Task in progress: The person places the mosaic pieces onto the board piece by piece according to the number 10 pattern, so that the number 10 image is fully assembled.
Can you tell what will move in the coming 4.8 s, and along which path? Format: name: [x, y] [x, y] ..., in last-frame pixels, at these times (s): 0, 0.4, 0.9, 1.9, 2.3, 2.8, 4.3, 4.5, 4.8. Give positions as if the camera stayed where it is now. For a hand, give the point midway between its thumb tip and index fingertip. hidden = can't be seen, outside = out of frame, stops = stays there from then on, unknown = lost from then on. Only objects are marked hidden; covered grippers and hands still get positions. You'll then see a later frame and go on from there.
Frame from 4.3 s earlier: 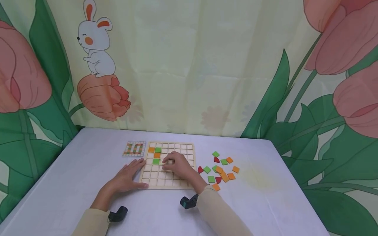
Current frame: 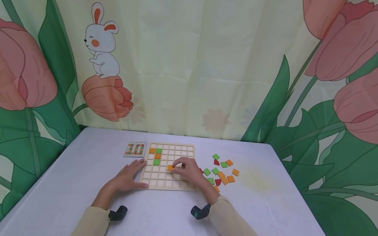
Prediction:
orange square tile: [170, 168] [162, 169] [156, 169] stops
right hand: [173, 170] [164, 172] [158, 171] [166, 168] [178, 169] [182, 170] [207, 172] [207, 172] [205, 170]

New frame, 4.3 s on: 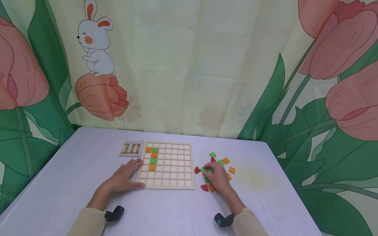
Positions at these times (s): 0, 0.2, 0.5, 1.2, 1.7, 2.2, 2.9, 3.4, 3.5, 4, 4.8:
green square tile: [204, 170] [204, 170] [201, 167] [187, 169] [175, 170] [165, 172] [153, 174] stops
right hand: [204, 171] [204, 170] [202, 168] [189, 169] [177, 171] [166, 174] [154, 176] [152, 177] [152, 177] [158, 174] [187, 171]

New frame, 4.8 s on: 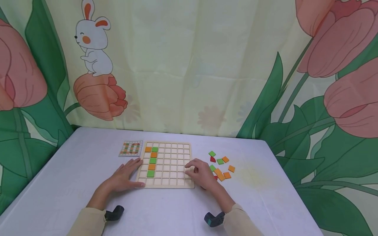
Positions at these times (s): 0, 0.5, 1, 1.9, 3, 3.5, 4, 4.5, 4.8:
orange square tile: [227, 175] [227, 175] [227, 175] [225, 175] [206, 170] [192, 168] [182, 167] [169, 168] [161, 170]
right hand: [186, 171] [204, 172] [221, 174] [227, 175] [207, 171] [194, 169] [184, 168] [172, 168] [163, 170]

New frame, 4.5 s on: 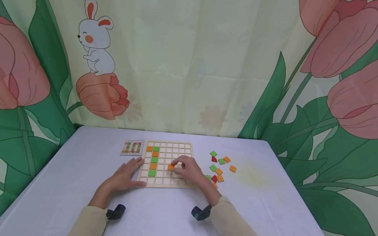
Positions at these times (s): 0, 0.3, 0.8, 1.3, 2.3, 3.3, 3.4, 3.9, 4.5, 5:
orange square tile: [171, 167] [163, 169] [152, 172] [147, 173] stops
right hand: [173, 168] [164, 169] [153, 173] [148, 174] [154, 172] [197, 170] [200, 171] [213, 180] [214, 187] [212, 185]

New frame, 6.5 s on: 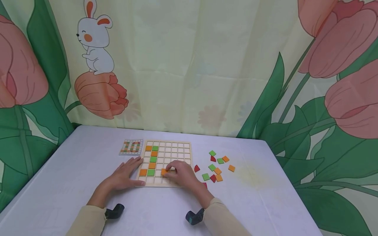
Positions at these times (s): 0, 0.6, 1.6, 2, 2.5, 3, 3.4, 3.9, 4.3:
red quarter-circle tile: [197, 168] [197, 168] [197, 168] [197, 168] [196, 169] [196, 169] [195, 167] [180, 160] [173, 156]
right hand: [166, 174] [159, 175] [185, 169] [194, 169] [198, 170] [198, 170] [195, 167] [183, 162] [176, 157]

